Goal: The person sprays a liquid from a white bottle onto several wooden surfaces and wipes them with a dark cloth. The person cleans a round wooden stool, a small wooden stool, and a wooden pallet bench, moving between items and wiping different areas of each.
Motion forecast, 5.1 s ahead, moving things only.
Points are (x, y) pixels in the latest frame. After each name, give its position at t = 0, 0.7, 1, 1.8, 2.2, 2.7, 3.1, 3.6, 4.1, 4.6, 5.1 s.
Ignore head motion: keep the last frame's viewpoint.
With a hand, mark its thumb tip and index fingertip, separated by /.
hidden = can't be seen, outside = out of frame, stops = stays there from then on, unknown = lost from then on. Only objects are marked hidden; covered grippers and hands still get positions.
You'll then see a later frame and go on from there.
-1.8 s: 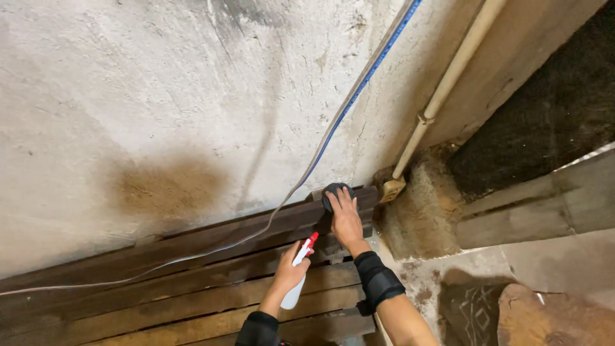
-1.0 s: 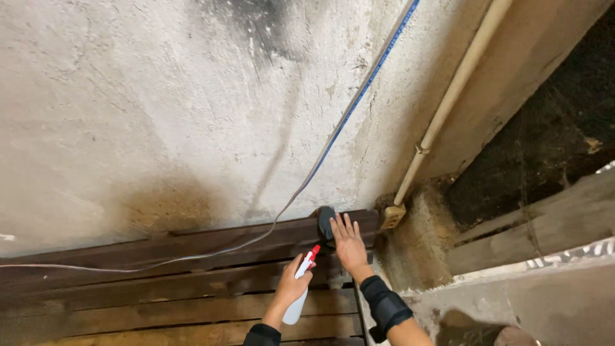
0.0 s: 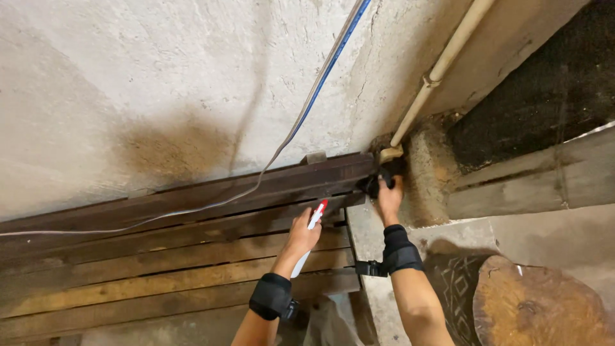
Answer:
white spray bottle with red nozzle: (306, 242) (283, 244) (283, 251) (250, 247) (231, 258) (237, 258) (238, 261) (237, 263) (241, 248) (225, 258) (205, 264)
dark cleaning cloth: (386, 175) (366, 156) (371, 165) (354, 148) (318, 163) (314, 159) (305, 160) (315, 161) (331, 161) (297, 174) (313, 193)
left hand: (317, 222)/(314, 211) (290, 228)/(290, 219) (291, 235)/(292, 225) (257, 235)/(260, 223) (239, 243)/(243, 232) (244, 247)/(247, 235) (247, 249)/(249, 235) (246, 250)/(250, 237) (248, 234)/(251, 224) (231, 241)/(232, 232) (210, 250)/(213, 238)
right hand: (377, 176)/(386, 175) (361, 161)/(369, 158) (358, 170)/(375, 164) (332, 165)/(343, 159) (310, 166)/(314, 162) (324, 164)/(328, 158) (309, 167)/(318, 157) (315, 166)/(321, 156) (324, 174)/(334, 157) (289, 191)/(301, 179) (303, 192)/(317, 186)

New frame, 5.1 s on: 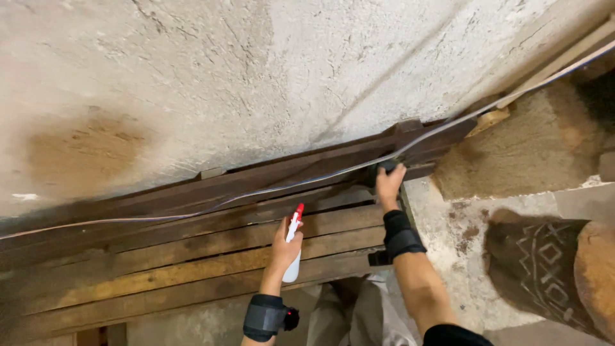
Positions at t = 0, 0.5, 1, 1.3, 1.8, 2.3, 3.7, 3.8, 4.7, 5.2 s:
white spray bottle with red nozzle: (293, 246) (296, 246) (343, 229) (385, 215) (334, 228) (270, 249) (257, 276) (251, 275) (196, 277) (198, 286)
dark cleaning cloth: (387, 166) (360, 175) (395, 164) (458, 135) (412, 149) (295, 166) (343, 174) (341, 169) (214, 176) (282, 163)
left hand: (296, 231)/(297, 219) (300, 235)/(300, 221) (349, 218)/(349, 205) (392, 204)/(391, 191) (336, 212)/(335, 203) (273, 235)/(273, 223) (260, 260)/(261, 249) (255, 260)/(255, 249) (196, 259)/(197, 249) (201, 268)/(202, 260)
right hand: (377, 165)/(390, 159) (364, 170)/(373, 162) (408, 151)/(411, 150) (458, 137)/(466, 133) (388, 161)/(402, 148) (288, 193)/(288, 179) (325, 186)/(339, 162) (310, 184)/(334, 162) (211, 199)/(210, 173) (284, 189)/(274, 170)

